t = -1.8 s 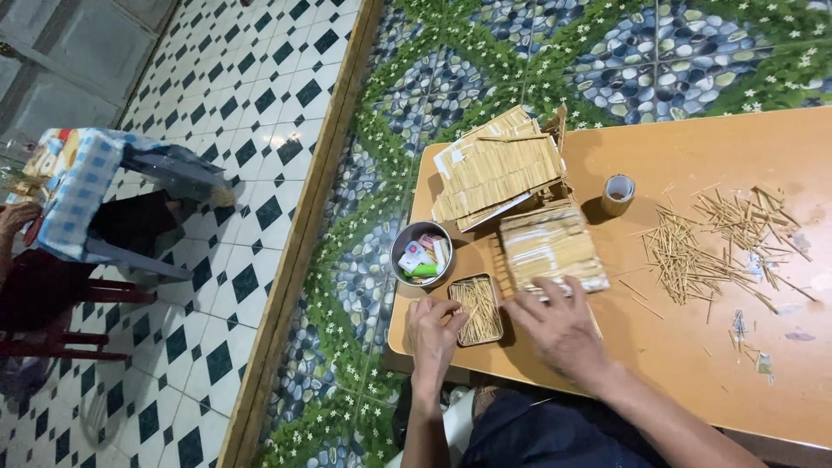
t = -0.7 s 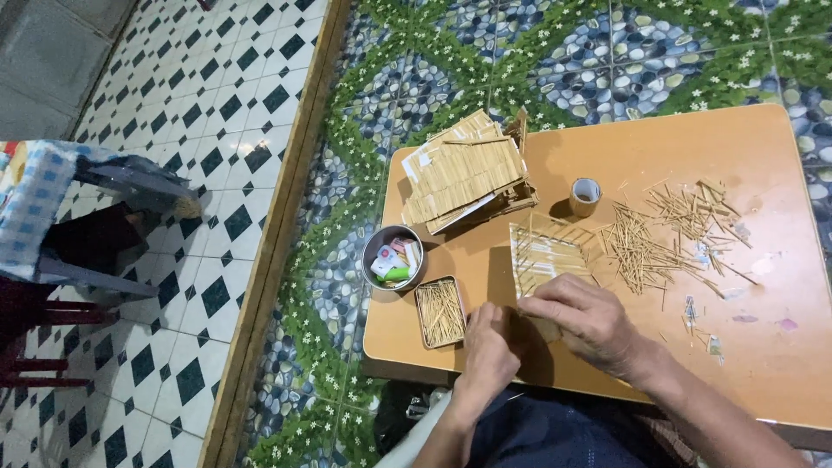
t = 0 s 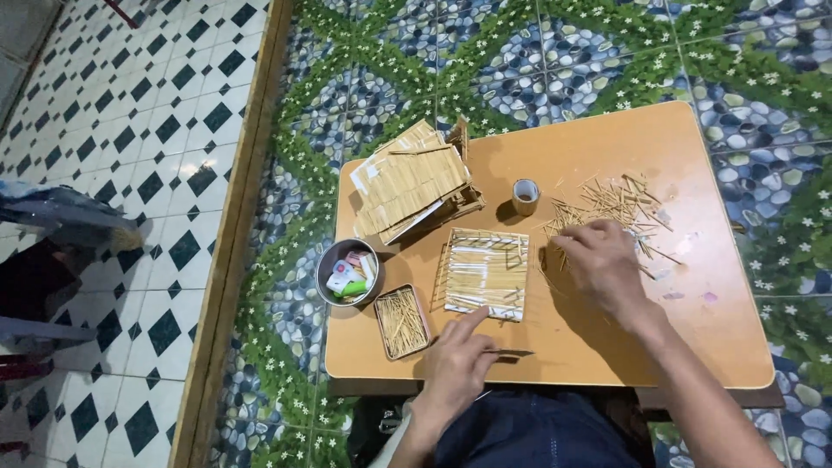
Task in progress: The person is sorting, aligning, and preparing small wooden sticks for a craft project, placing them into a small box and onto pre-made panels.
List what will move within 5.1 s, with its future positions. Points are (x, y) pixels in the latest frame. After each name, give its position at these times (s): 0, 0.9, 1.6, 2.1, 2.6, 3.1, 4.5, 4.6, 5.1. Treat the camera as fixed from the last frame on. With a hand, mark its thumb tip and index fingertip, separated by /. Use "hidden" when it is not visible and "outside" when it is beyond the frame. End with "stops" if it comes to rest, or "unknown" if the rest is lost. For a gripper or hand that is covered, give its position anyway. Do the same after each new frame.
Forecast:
square stick panel with railings: (485, 273) (475, 261) (467, 261) stops
small flat stick panel: (508, 352) (523, 333) (523, 333) (523, 333) (523, 333) (523, 333) hidden hidden hidden
left hand: (496, 351)/(494, 347) (506, 334)/(499, 315) (538, 295)/(540, 280) (522, 295)/(526, 277) (528, 291)/(530, 280) (521, 293)/(524, 290) stops
right hand: (573, 250)/(555, 235) (568, 255)/(560, 252) (542, 297)/(545, 298) (550, 224)/(551, 230) (535, 293)/(533, 292) (589, 234)/(586, 235) (568, 245)/(564, 247) (566, 240)/(562, 243) (565, 226)/(564, 243)

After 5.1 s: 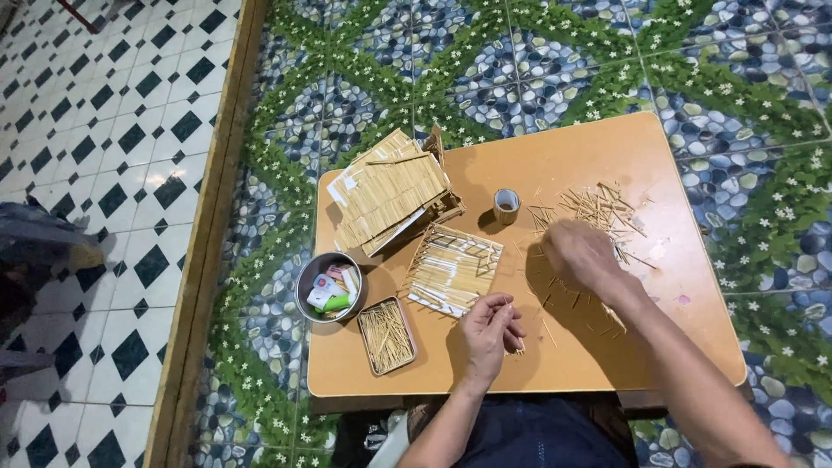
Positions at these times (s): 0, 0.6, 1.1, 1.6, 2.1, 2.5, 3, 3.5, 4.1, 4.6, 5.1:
small bunch of thin wooden sticks: hidden hidden hidden hidden hidden hidden hidden hidden (549, 300) (529, 288) (532, 292)
left hand: (508, 307)/(509, 301) (515, 302)/(518, 301) (507, 301)/(510, 301) (502, 300)/(506, 299) (499, 297)/(504, 297) (508, 301)/(509, 297) (510, 306)/(512, 301) (512, 309)/(514, 303) (546, 304)/(548, 292) (529, 289)/(528, 272) (531, 286)/(533, 282)
right hand: (547, 233)/(546, 250) (530, 300)/(531, 299) (567, 233)/(552, 232) (599, 260)/(591, 252) (582, 249)/(575, 247) (582, 257)/(573, 242) (586, 266)/(580, 262) (578, 265)/(573, 264) (553, 310)/(552, 312) (570, 269)/(570, 269) (575, 267)/(574, 270)

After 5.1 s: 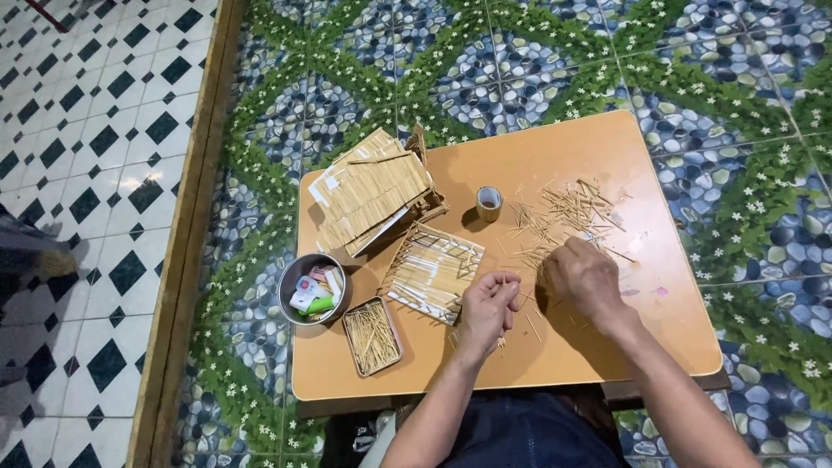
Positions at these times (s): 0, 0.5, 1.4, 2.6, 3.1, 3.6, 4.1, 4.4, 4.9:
small bunch of thin wooden sticks: (515, 289) (534, 293) (537, 312) (539, 332) (536, 343) (533, 343) (527, 340) (525, 340) (493, 326)
left hand: (513, 282)/(515, 278) (530, 291)/(530, 290) (525, 311)/(521, 301) (537, 340)/(535, 340) (532, 349)/(534, 349) (530, 350)/(529, 345) (525, 346)/(527, 344) (521, 347)/(521, 342) (489, 321)/(492, 328)
right hand: (556, 263)/(555, 266) (536, 301)/(535, 301) (544, 314)/(545, 317) (542, 334)/(538, 338) (544, 346)/(539, 348) (539, 342)/(534, 347) (534, 336)/(531, 340) (533, 335)/(528, 341) (505, 356)/(508, 341)

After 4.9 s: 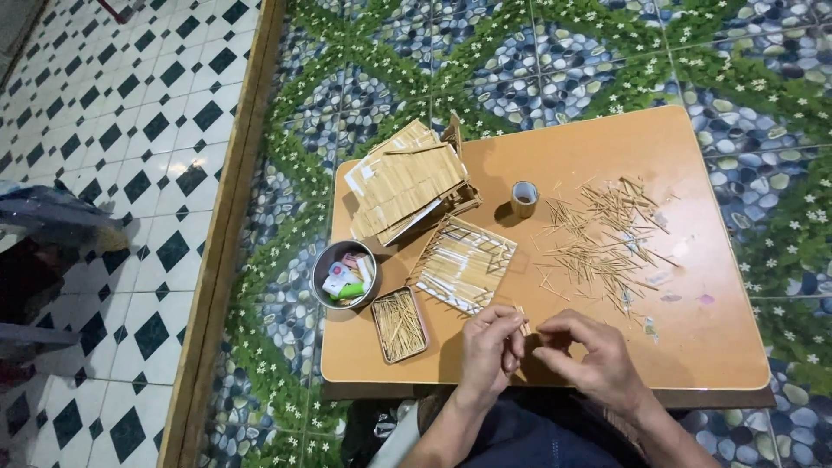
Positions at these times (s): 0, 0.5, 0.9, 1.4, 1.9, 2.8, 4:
small bunch of thin wooden sticks: (524, 321) (547, 330) (547, 331) (551, 332) (547, 334) hidden hidden
left hand: (520, 315)/(523, 323) (538, 327)/(540, 332) (542, 332)/(542, 338) (550, 338)/(548, 341) (546, 338)/(546, 337) (407, 333)/(413, 338) (359, 334)/(355, 322)
right hand: (535, 352)/(540, 336) (557, 329)/(556, 331) (556, 328)/(552, 328) (556, 331)/(558, 343) (552, 330)/(551, 338) (481, 333)/(473, 329) (396, 322)/(390, 333)

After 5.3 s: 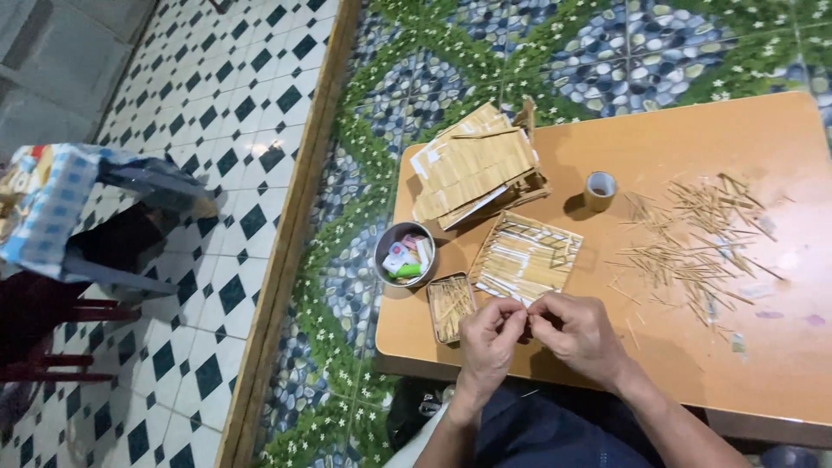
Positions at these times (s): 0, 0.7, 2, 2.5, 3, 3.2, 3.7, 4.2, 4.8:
thin wooden stick: (528, 312) (559, 325) (570, 335) (574, 338) (576, 339) (576, 338) (575, 335) (572, 328) (575, 334)
left hand: (522, 311)/(524, 312) (555, 327)/(558, 329) (568, 339)/(572, 341) (574, 347)/(578, 347) (569, 344)/(576, 344) (569, 340)/(576, 345) (569, 335)/(571, 340) (569, 331)/(572, 338) (563, 332)/(563, 324)
right hand: (533, 317)/(533, 327) (565, 323)/(563, 328) (576, 331)/(578, 338) (577, 337)/(574, 344) (580, 337)/(581, 346) (584, 335)/(585, 344) (586, 334)/(583, 340) (579, 327)/(574, 328) (582, 342)/(584, 349)

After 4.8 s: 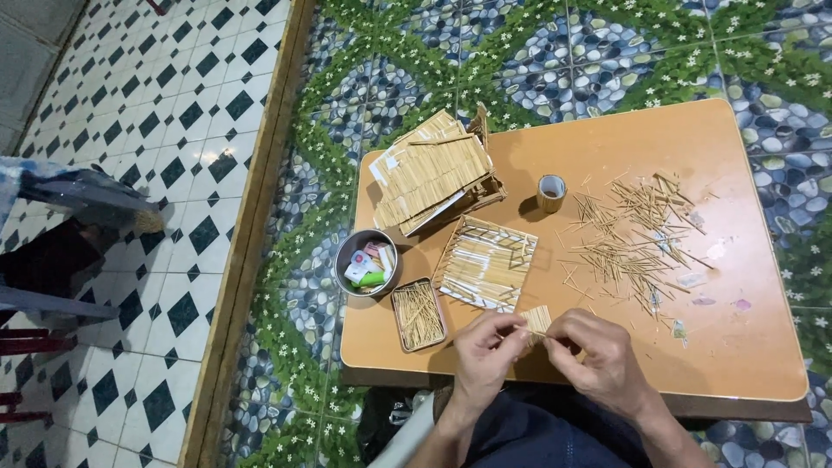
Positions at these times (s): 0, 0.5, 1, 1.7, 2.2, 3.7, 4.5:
thin wooden stick: (537, 333) (550, 343) (549, 344) (546, 343) (543, 337) hidden hidden
left hand: (526, 331)/(525, 324) (549, 353)/(549, 353) (549, 351)/(548, 354) (547, 344)/(545, 349) (537, 339)/(540, 341) (415, 304)/(420, 313) (561, 331)/(564, 340)
right hand: (544, 339)/(546, 346) (555, 339)/(555, 345) (555, 342)/(556, 351) (553, 340)/(554, 348) (546, 338)/(546, 340) (591, 322)/(589, 321) (571, 342)/(571, 346)

